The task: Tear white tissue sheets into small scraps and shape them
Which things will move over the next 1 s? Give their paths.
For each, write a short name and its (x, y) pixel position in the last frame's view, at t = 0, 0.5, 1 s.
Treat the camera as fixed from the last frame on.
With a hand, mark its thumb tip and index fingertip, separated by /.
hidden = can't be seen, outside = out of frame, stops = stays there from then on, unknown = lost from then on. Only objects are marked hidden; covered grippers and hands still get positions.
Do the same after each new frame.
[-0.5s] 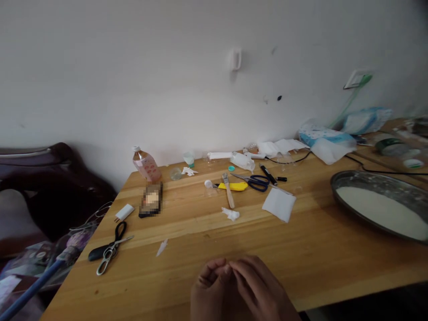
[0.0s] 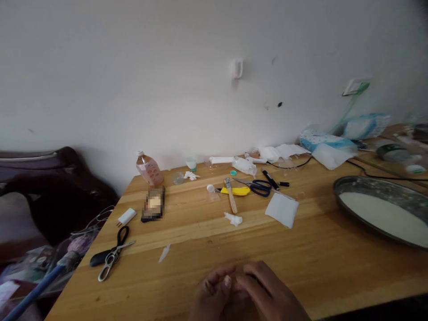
left hand: (234, 280)/(233, 272) (149, 279)/(144, 269) (164, 252)/(161, 230)
right hand: (248, 286)/(235, 288) (246, 218)/(231, 215) (245, 240)/(224, 234)

